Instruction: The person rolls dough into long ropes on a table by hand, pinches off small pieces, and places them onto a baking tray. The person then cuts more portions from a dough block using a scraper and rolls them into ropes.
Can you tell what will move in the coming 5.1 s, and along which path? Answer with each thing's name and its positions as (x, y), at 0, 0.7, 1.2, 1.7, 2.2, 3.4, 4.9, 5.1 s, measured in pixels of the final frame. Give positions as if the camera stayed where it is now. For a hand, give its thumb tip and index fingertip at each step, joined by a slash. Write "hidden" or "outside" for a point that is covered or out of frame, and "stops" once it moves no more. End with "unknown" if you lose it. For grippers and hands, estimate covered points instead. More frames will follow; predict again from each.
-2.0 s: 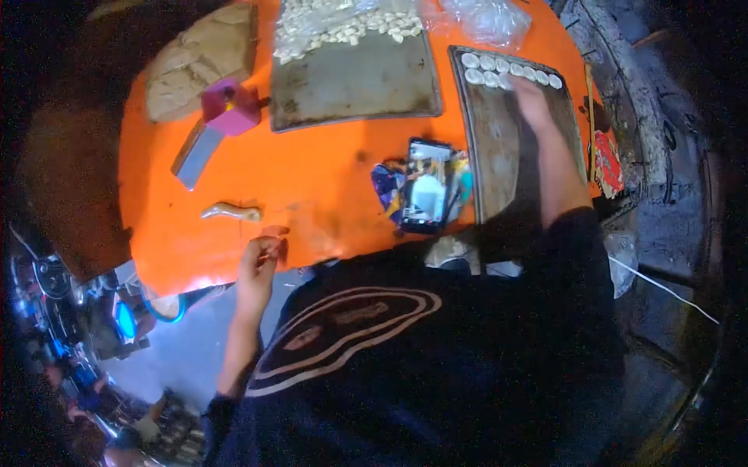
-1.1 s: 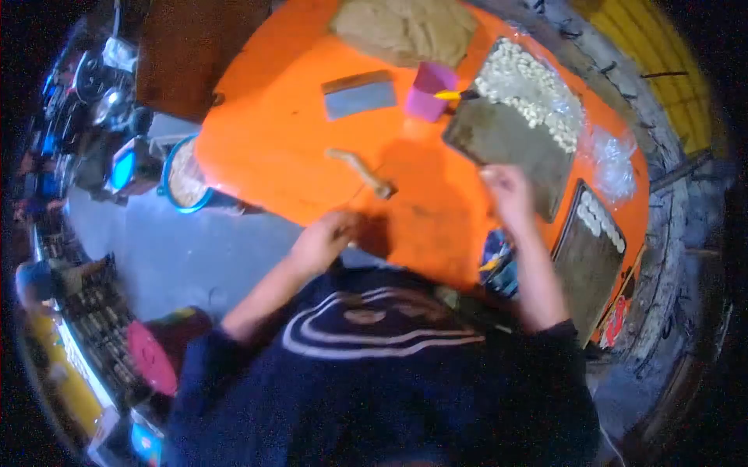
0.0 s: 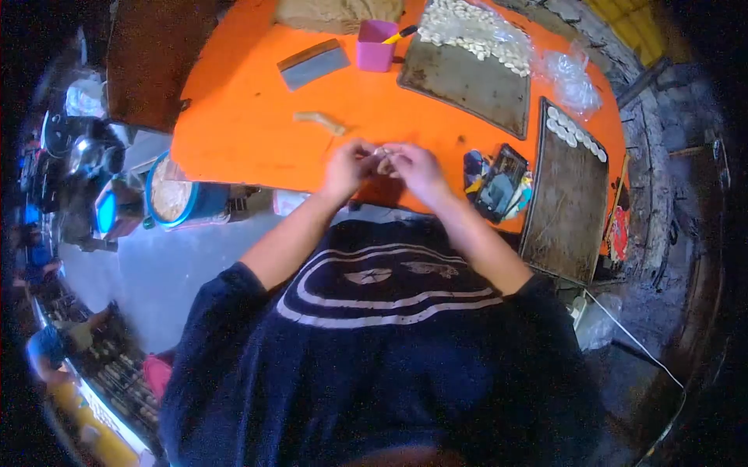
thin brown dough rope: (320, 120) (320, 120) (320, 120) (320, 120) (331, 127) (360, 148) stops
small white dough round: (380, 153) (399, 159) (395, 157) (464, 175) (580, 148) stops
small white dough round: hidden hidden hidden hidden hidden (526, 84) (401, 148) (401, 156)
left hand: (374, 159)/(377, 151) (390, 173)/(396, 168) (389, 161)/(390, 158) (390, 176)/(397, 163) (348, 136)/(352, 120) (361, 205)/(359, 192) (385, 161)/(390, 149) (392, 161)/(400, 155)
right hand: (388, 163)/(383, 148) (401, 169)/(400, 155) (404, 168)/(397, 159) (475, 183)/(477, 165) (575, 155)/(577, 146) (524, 91)/(523, 86) (403, 155)/(400, 147) (407, 160)/(402, 149)

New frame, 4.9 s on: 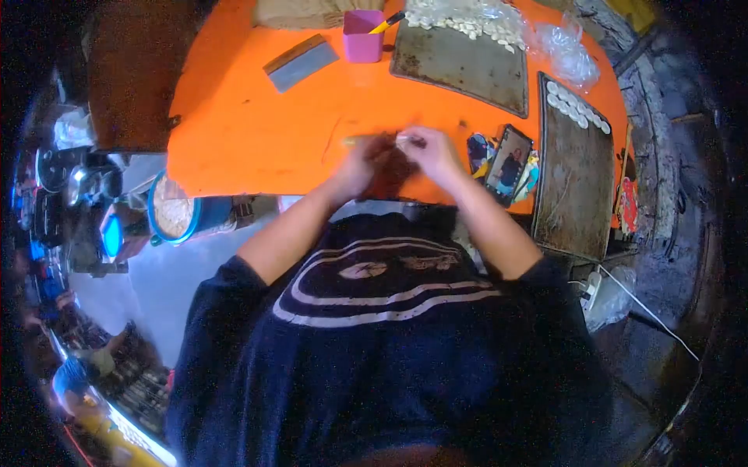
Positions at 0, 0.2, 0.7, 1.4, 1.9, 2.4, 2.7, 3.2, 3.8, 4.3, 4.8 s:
thin brown dough rope: (354, 141) (354, 141) (354, 141) (354, 141) (354, 141) (374, 142) (359, 146) (375, 130) (352, 136) stops
small white dough round: (402, 140) (403, 148) (415, 158) (425, 144) (431, 161) (594, 147) (590, 128) stops
small white dough round: hidden hidden hidden hidden hidden hidden hidden (511, 47) (377, 128) (390, 135) (410, 146)
left hand: (387, 154)/(390, 141) (395, 154)/(402, 147) (406, 158)/(410, 153) (415, 154)/(417, 142) (420, 163)/(418, 158) (396, 149)/(401, 128) (362, 152)/(366, 133) (387, 172)/(388, 153) (361, 158)/(355, 142) (367, 166)/(362, 146) (403, 159)/(411, 150)
right hand: (405, 146)/(401, 138) (409, 152)/(403, 141) (422, 163)/(419, 152) (430, 158)/(425, 148) (434, 171)/(436, 160) (596, 154)/(595, 147) (589, 132)/(589, 127) (514, 53)/(513, 50) (387, 133)/(383, 124) (385, 141)/(384, 133) (415, 151)/(410, 142)

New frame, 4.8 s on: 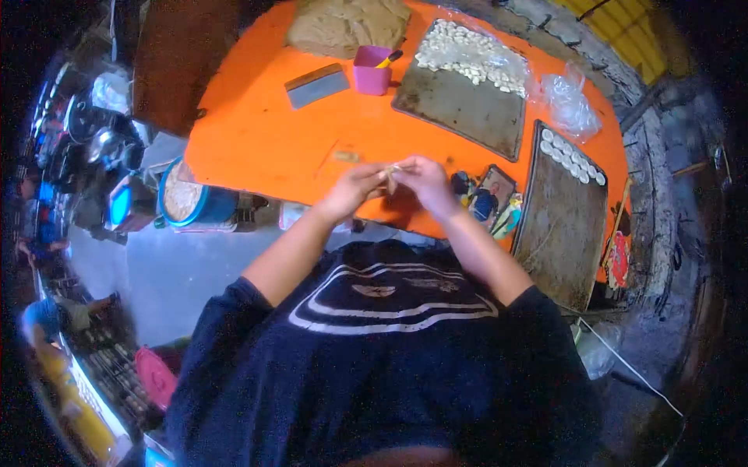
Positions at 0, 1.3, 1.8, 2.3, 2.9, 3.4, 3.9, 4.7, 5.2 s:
small white dough round: (392, 170) (353, 171) (389, 178) (394, 176) (391, 185) (575, 209) (592, 184) stops
small white dough round: hidden hidden hidden hidden hidden hidden hidden (488, 96) (397, 150)
left hand: (382, 181)/(392, 175) (338, 174)/(351, 174) (383, 181)/(390, 181) (381, 179)/(386, 165) (379, 190)/(377, 189) (395, 211)/(402, 207) (376, 217)/(381, 213) (327, 182)/(332, 179) (325, 190)/(329, 187)
right hand: (396, 176)/(393, 168) (370, 178)/(368, 172) (398, 190)/(393, 178) (401, 188)/(397, 175) (396, 191)/(397, 181) (576, 215)/(577, 208) (595, 191)/(594, 189) (491, 105)/(491, 98) (404, 145)/(402, 141)

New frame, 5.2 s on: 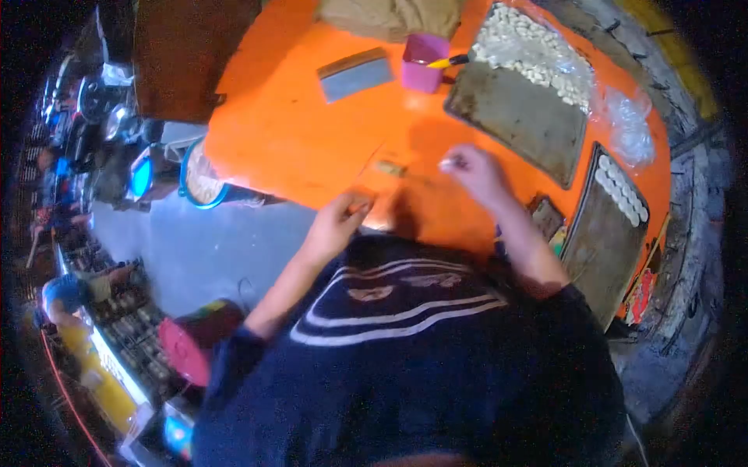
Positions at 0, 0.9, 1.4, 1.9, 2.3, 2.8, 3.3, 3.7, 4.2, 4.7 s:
small white dough round: (446, 165) (403, 192) (419, 205) (422, 198) (424, 199) (530, 243) (642, 230) stops
small white dough piece: hidden hidden hidden hidden hidden hidden hidden hidden (551, 106) (477, 119)
left hand: (364, 211)/(368, 206) (399, 192)/(410, 185) (414, 211)/(422, 202) (415, 195)/(425, 185) (407, 193)/(418, 194) (412, 232)/(426, 221) (435, 252)/(444, 238) (392, 247)/(402, 233) (332, 243)/(343, 229) (343, 255)/(349, 243)
right hand: (455, 162)/(453, 157) (412, 198)/(408, 189) (430, 212)/(425, 196) (434, 205)/(431, 192) (431, 208)/(428, 196) (528, 253)/(536, 237) (637, 235)/(639, 227) (651, 240)/(655, 230) (552, 113)/(552, 107) (480, 123)/(480, 119)

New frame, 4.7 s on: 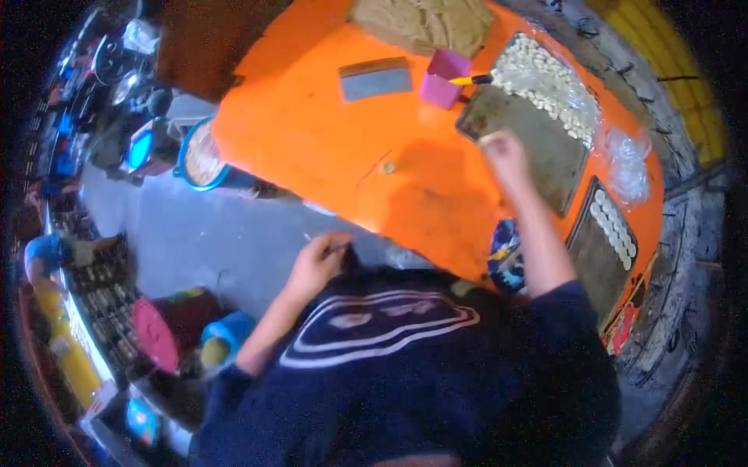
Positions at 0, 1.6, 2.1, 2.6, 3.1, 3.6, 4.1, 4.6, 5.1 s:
pink cup with yellow brush: (445, 79) (445, 79) (385, 81) (322, 89) (263, 104) stops
small white dough piece: (485, 140) (422, 195) stops
left hand: (339, 253)/(346, 242) outside unknown
right hand: (489, 143)/(489, 139) (446, 137)/(455, 128) unknown

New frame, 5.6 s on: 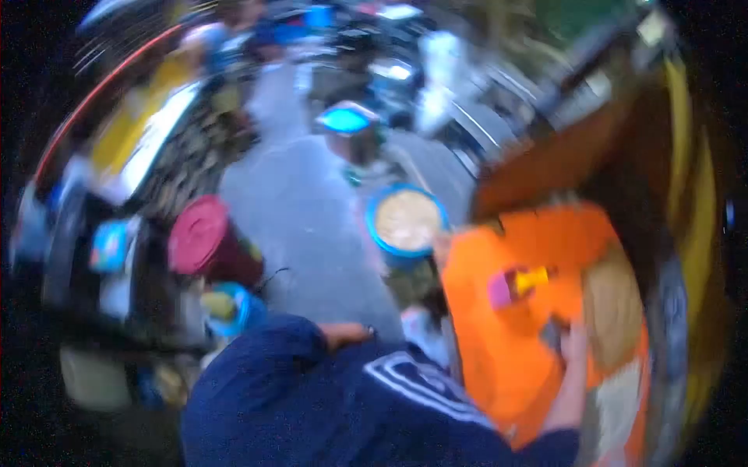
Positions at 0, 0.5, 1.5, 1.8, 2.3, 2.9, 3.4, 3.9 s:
metal dough scraper: (555, 335) (569, 336) (630, 334) (621, 326) (608, 335) (639, 323) (613, 290) (606, 292)
left hand: (376, 332)/(379, 334) (356, 322)/(358, 323) (476, 359)/(483, 358) (462, 352)/(468, 349) (491, 353)/(490, 354) (502, 342)/(515, 331) (497, 340)/(508, 329) (498, 337)/(510, 326)
right hand: (560, 329)/(560, 323) (578, 338)/(583, 330) (633, 335)/(643, 323) (618, 332)/(623, 326) (606, 340)/(607, 343) (644, 323)/(646, 325) (611, 297)/(613, 296) (603, 305)/(606, 305)

